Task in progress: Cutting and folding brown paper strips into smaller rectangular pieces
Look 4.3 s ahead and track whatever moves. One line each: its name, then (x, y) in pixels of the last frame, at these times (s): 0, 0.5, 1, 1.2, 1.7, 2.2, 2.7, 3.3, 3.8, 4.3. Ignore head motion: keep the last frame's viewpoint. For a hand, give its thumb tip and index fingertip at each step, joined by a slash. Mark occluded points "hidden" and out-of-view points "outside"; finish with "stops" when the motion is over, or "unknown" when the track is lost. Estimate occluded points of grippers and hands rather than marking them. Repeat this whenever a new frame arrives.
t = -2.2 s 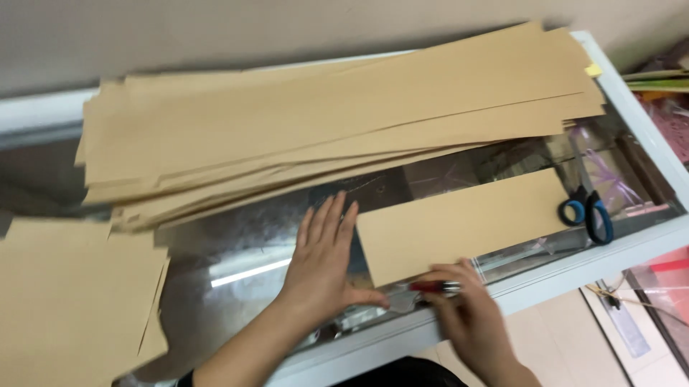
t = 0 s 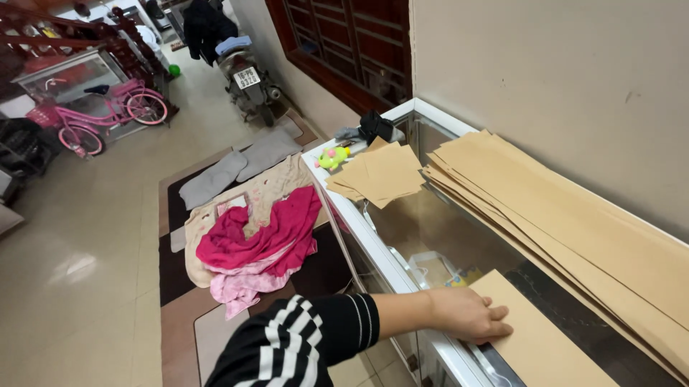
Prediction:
creased brown paper strip: (535, 335) (535, 335) (535, 335) (535, 335) (535, 335) (576, 332) (579, 329) (574, 306) (596, 316) (501, 278)
left hand: (486, 335)/(505, 328) (490, 372)/(499, 364) outside/(537, 377) (505, 381)/(535, 373) (502, 357)/(522, 354) (468, 310)/(490, 301) (471, 315)/(494, 301) (463, 291)/(477, 284) (460, 292)/(471, 288) (452, 256)/(482, 269)

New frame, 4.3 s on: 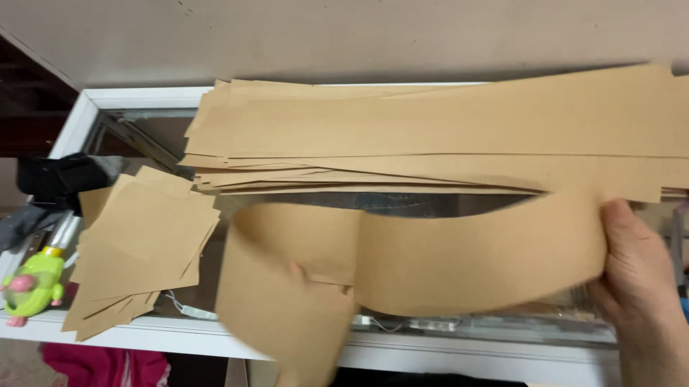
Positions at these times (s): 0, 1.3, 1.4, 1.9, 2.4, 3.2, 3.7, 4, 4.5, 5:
black and blue scissors: (683, 285) (658, 292) (656, 296) (488, 307) (445, 272) (454, 227) stops
creased brown paper strip: (361, 261) outside (680, 37) (452, 156) (440, 152) (448, 158) stops
left hand: (295, 258)/(329, 237) (632, 111)/(661, 142) (592, 89)/(620, 121) (415, 195)/(431, 208) (398, 175)/(405, 196) (415, 185)/(412, 190) stops
right hand: (623, 205)/(591, 207) (651, 313)/(684, 294) (665, 321)/(668, 298) (512, 350)/(473, 333) (457, 298)/(425, 282) (450, 254)/(427, 238) (449, 256)/(427, 240) (444, 258)/(428, 242) (443, 263)/(430, 244) (444, 265)/(431, 244)

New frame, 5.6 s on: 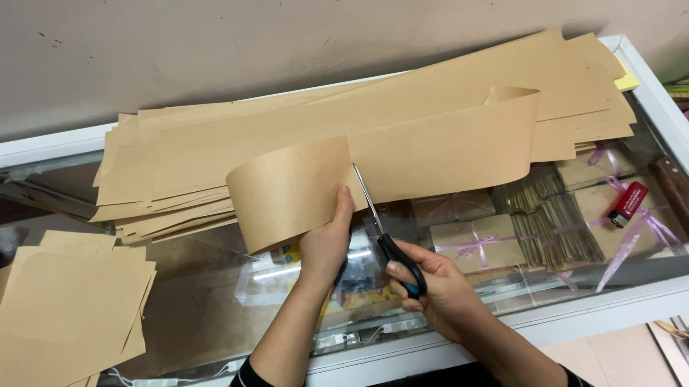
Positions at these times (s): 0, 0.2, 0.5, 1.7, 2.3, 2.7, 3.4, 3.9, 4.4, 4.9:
black and blue scissors: (384, 238) (390, 228) (391, 223) (391, 223) (394, 222) (395, 223) (434, 253) (444, 255) (460, 259) (460, 259)
creased brown paper strip: (364, 172) (373, 177) (377, 177) (365, 184) (365, 185) (314, 193) (326, 226) (434, 293) (375, 203) (394, 221)
left hand: (346, 194)/(348, 200) (355, 199)/(354, 203) (361, 201)/(359, 205) (362, 202)/(360, 205) (363, 203)/(358, 211) (365, 204)/(360, 211) (360, 262)/(364, 260) (345, 272)/(381, 255) (321, 188)/(344, 176) (371, 201)/(375, 202)
right hand: (393, 266)/(379, 245) (398, 255)/(383, 236) (398, 249)/(384, 240) (398, 252)/(384, 230) (398, 253)/(385, 229) (397, 252)/(383, 229) (457, 259)/(442, 240) (454, 283)/(443, 285) (392, 214)/(399, 214) (425, 187)/(437, 157)

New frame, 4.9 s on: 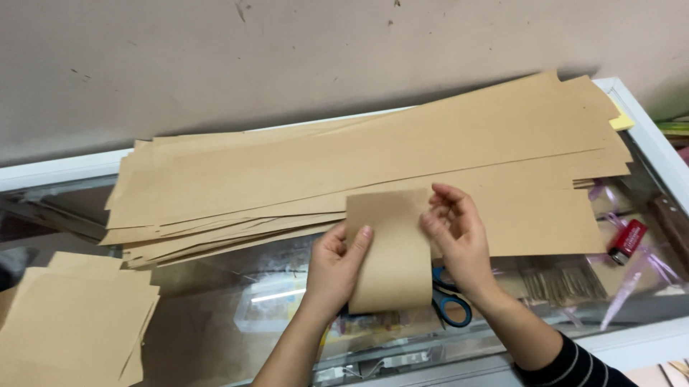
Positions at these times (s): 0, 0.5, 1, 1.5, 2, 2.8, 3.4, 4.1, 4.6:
creased brown paper strip: (390, 250) (402, 271) (403, 272) (407, 291) (431, 250) (377, 230) (406, 320) (406, 303) (397, 300)
left hand: (367, 230)/(371, 231) (384, 245)/(390, 248) (386, 245)/(392, 249) (396, 258)/(401, 267) (392, 272)/(395, 269) (306, 211)/(316, 213) (391, 269)/(379, 252) (377, 251)/(380, 245) (374, 249)/(377, 243)
right hand: (420, 218)/(431, 189) (419, 215)/(419, 216) (420, 214)/(421, 217) (415, 222)/(416, 205) (463, 186)/(465, 191) (440, 201)/(437, 206) (399, 243)/(391, 226) (389, 244)/(384, 235) (394, 239)/(393, 237)

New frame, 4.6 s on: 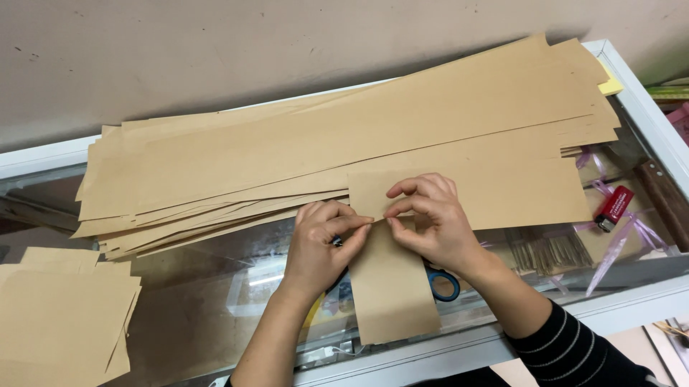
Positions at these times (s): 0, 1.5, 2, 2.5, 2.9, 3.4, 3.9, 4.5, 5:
creased brown paper strip: (392, 282) (372, 282) (391, 269) (390, 255) (393, 271) (381, 265) (369, 254) (378, 277) (393, 248)
left hand: (367, 231)/(370, 224) (354, 224)/(356, 219) (340, 219)/(341, 217) (331, 206)/(337, 197) (362, 223)/(365, 215) (356, 218)/(359, 210) (340, 207)/(342, 200) (349, 218)/(351, 214) (319, 207)/(323, 204)
right hand: (387, 220)/(387, 217) (386, 218)/(384, 214) (403, 202)/(402, 199) (419, 192)/(418, 190) (393, 210)/(390, 190) (398, 208)/(398, 204) (412, 194)/(407, 183) (390, 214)/(388, 210) (420, 187)/(417, 185)

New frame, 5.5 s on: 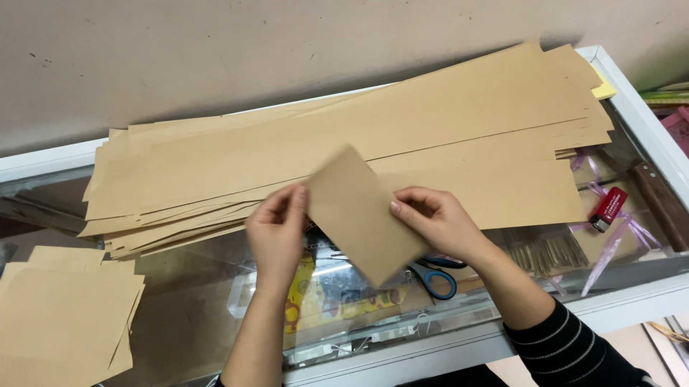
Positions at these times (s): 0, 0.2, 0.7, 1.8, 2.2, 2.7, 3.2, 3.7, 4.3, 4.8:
black and blue scissors: (423, 267) (423, 267) (423, 267) (423, 267) (366, 282) (334, 306) (251, 306) (237, 286) stops
creased brown paper strip: (364, 215) (340, 189) (357, 187) (306, 176) (303, 177) (278, 179) stops
left hand: (303, 194)/(302, 187) (267, 188)/(268, 182) (305, 196)/(288, 173) (311, 188)/(327, 214) (304, 198)/(314, 216) (292, 198)/(295, 195) (300, 203)/(304, 199) stops
right hand: (395, 212)/(386, 206) (397, 215)/(394, 217) (414, 193)/(412, 200) (450, 204)/(435, 204) (436, 292)/(431, 267) (422, 302)/(403, 276) (375, 269)/(344, 260) (356, 251)/(330, 248) stops

